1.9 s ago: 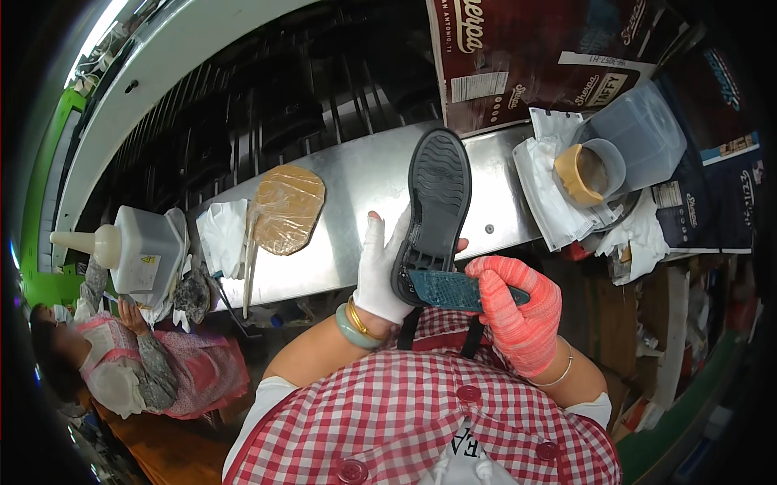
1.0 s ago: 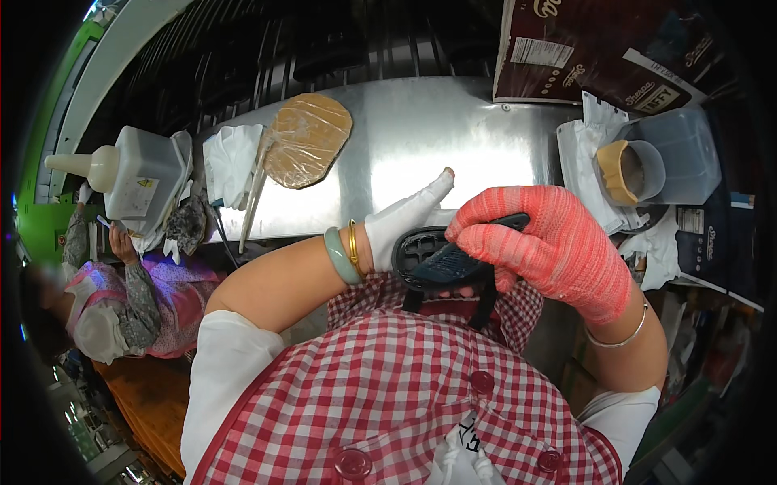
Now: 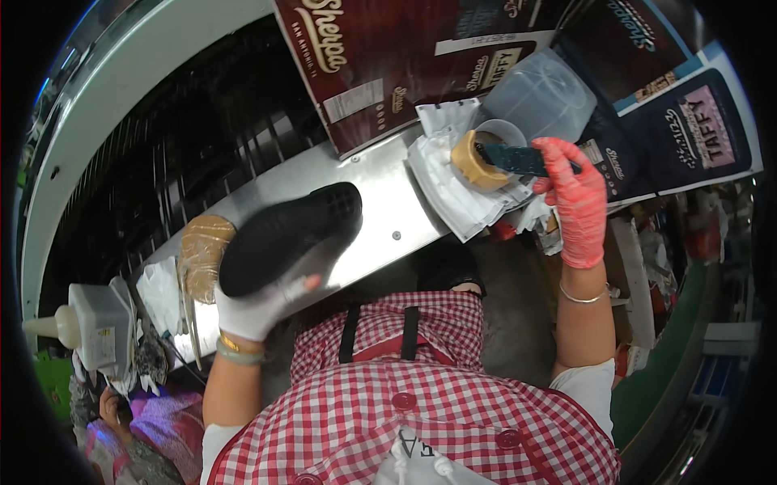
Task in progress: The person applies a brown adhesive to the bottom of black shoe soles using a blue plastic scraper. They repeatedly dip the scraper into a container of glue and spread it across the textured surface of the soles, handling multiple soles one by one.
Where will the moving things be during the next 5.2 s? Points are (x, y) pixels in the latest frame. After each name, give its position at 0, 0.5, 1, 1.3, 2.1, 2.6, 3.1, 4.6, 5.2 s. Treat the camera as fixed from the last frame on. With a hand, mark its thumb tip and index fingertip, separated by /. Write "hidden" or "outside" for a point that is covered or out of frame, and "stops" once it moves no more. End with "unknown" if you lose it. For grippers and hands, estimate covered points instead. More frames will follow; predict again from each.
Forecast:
blue plastic scraper: (522, 160) (515, 170) (376, 256) (382, 249) (389, 258) (368, 305) (323, 312) (375, 234) (348, 260)
black shoe sole: (295, 235) (329, 243) (335, 229) (335, 228) (342, 236) (343, 240) (348, 262) (318, 271) (314, 270)
left hand: (256, 262)/(286, 230) (285, 273)/(323, 259) (300, 282)/(339, 250) (313, 299)/(349, 252) (315, 305)/(354, 260) (291, 278)/(339, 254) (283, 268)/(325, 257) (266, 257)/(283, 247) (243, 256)/(289, 265)
right hand: (548, 147)/(539, 145) (546, 154)/(534, 156) (413, 236)/(391, 232) (417, 233)/(398, 228) (416, 232)/(397, 235) (384, 293)/(376, 285) (328, 297)/(324, 293) (381, 219)/(380, 223) (406, 305)/(394, 266)

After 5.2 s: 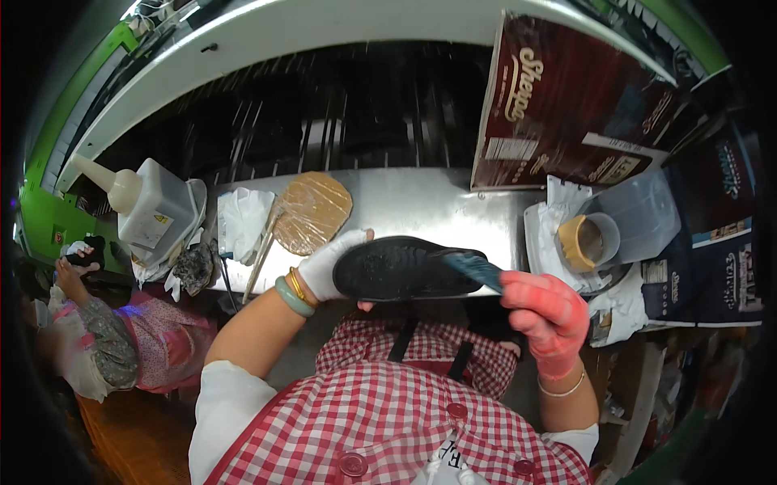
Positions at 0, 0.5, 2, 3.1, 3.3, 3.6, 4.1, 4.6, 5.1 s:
blue plastic scraper: (482, 272) (596, 248) (612, 253) (607, 260) (562, 272) (517, 267) (500, 287) (482, 310) (472, 325)
black shoe sole: (410, 269) outside outside hidden hidden hidden hidden hidden hidden
black shoe sole: hidden hidden (222, 71) (453, 251) (456, 255) (459, 258) (463, 249) (461, 243) (465, 280)
left hand: (361, 225)/(396, 254) outside (251, 169)/(226, 95) (414, 239)/(447, 242) (402, 236)/(447, 246) (397, 239)/(452, 245) (400, 234)/(451, 236) (403, 230)/(458, 231) (418, 238)/(473, 261)
right hand: (509, 325)/(515, 291) (628, 304)/(622, 271) (632, 251)/(624, 249) (632, 255)/(622, 254) (605, 264)/(590, 260) (550, 257)/(534, 251) (531, 277)/(515, 272) (508, 303)/(497, 297) (493, 314)/(485, 305)

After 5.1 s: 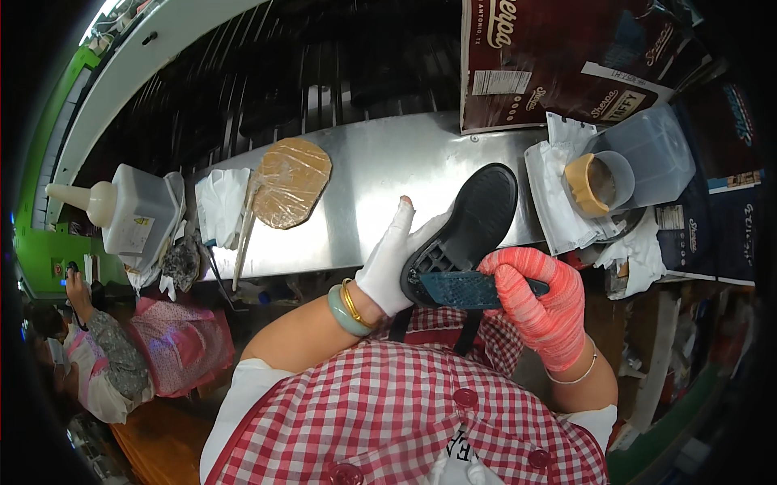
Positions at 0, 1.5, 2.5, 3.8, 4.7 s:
blue plastic scraper: (474, 290) (589, 237) (618, 196) (523, 202) (458, 283)
black shoe sole: (463, 234) (466, 234) (459, 201) (479, 203) (450, 210)
left hand: (402, 193)/(470, 212) (388, 190)/(433, 208) (390, 201)/(437, 210) (410, 264)/(450, 223) (384, 220)/(431, 211)
right hand: (497, 275)/(487, 265) (626, 238)/(611, 223) (643, 190)/(634, 189) (555, 196)/(541, 185) (481, 273)/(472, 262)

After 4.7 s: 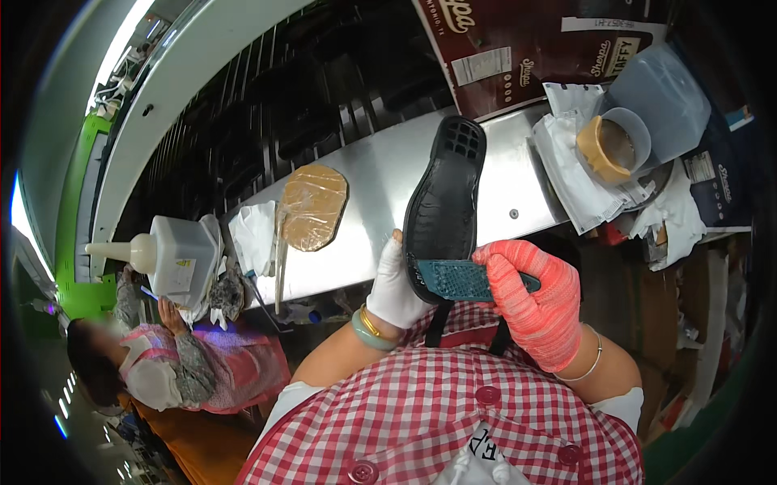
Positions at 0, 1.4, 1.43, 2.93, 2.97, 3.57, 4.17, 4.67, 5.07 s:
blue plastic scraper: (469, 280) (386, 225) (389, 224) (604, 158) (614, 147) (708, 147) (706, 199) (713, 221) (710, 223)
black shoe sole: (444, 209) (394, 230) (396, 230) (274, 218) (193, 207) hidden hidden hidden hidden
left hand: (394, 228)/(443, 211) (377, 207)/(402, 224) (376, 204)/(401, 224) (278, 198)/(362, 167) (229, 189)/(322, 137) (575, 155)/(584, 147) (612, 160)/(614, 161) (614, 145)/(614, 145) (607, 127)/(612, 127)
right hand: (489, 267)/(481, 257) (394, 203)/(395, 211) (398, 203)/(399, 211) (624, 235)/(632, 196) (638, 227)/(648, 187) (705, 214)/(722, 184) (691, 259)/(712, 244) (696, 280)/(716, 263) (695, 281)/(714, 265)

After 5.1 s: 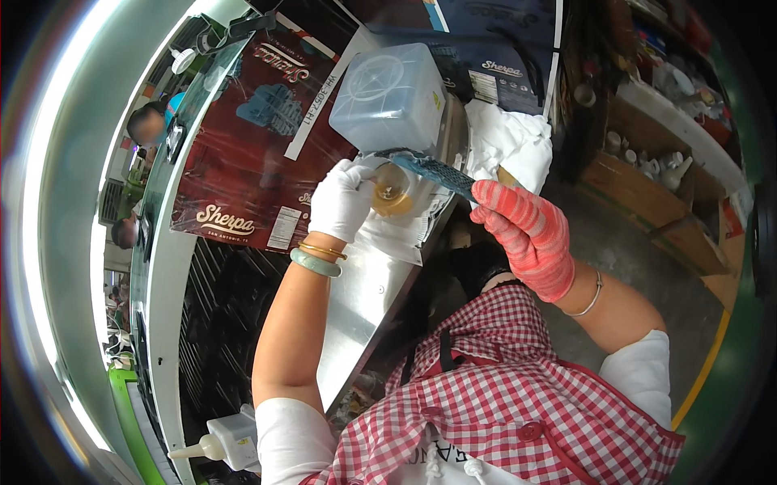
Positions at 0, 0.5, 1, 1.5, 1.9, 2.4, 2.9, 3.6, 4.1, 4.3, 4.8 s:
blue plastic scraper: (438, 175) (442, 174) (447, 172) (437, 190) (354, 263) (338, 259) (338, 267) (309, 332) (281, 345) (288, 345) (310, 343)
left hand: (371, 181)/(377, 174) (396, 190)/(405, 190) (376, 188)/(382, 184) (320, 236)/(321, 226) (304, 362)/(299, 355) (302, 373)/(300, 370) (314, 389)/(307, 379) (326, 382)/(315, 382) (322, 375)/(292, 375) stops
right hand: (491, 218)/(482, 190) (491, 218)/(483, 190) (491, 216)/(486, 189) (479, 232)/(471, 204) (390, 280)/(375, 265) (358, 272)/(347, 259) (360, 273)/(351, 262) (320, 332)/(312, 320) (294, 344)/(281, 339) (298, 344)/(287, 336) (318, 344)/(310, 332)

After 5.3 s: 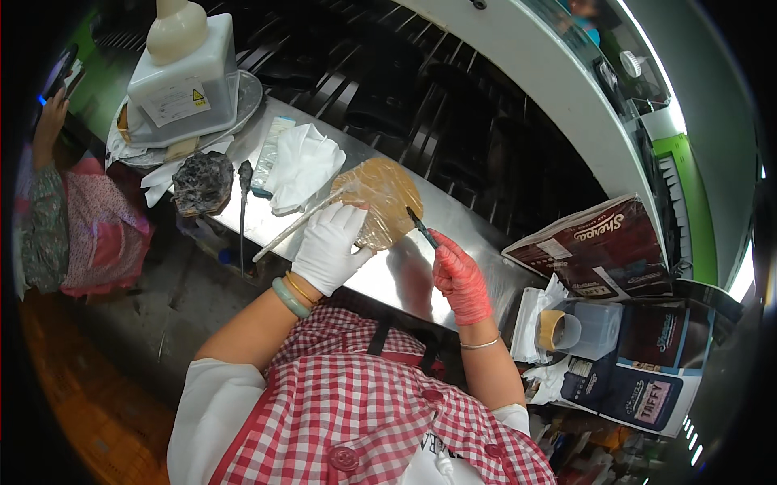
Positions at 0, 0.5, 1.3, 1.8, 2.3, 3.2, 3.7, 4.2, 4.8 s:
blue plastic scraper: (425, 232) (417, 200) (456, 236) (449, 266) (431, 255) (464, 258) (505, 287) (548, 310) (561, 324)
left hand: (371, 250)/(364, 205) (371, 250)/(360, 203) (371, 249)/(360, 202) (367, 249)/(362, 208) (367, 253)/(361, 208) (371, 252)/(363, 206) (361, 255)/(363, 216) (523, 174)/(559, 147) outside
right hand: (445, 245)/(430, 242) (428, 217)/(423, 210) (478, 237)/(465, 262) (479, 272)/(443, 286) (438, 272)/(443, 247) (484, 267)/(477, 251) (519, 305)/(511, 280) (533, 346)/(541, 325) (536, 357)/(553, 341)

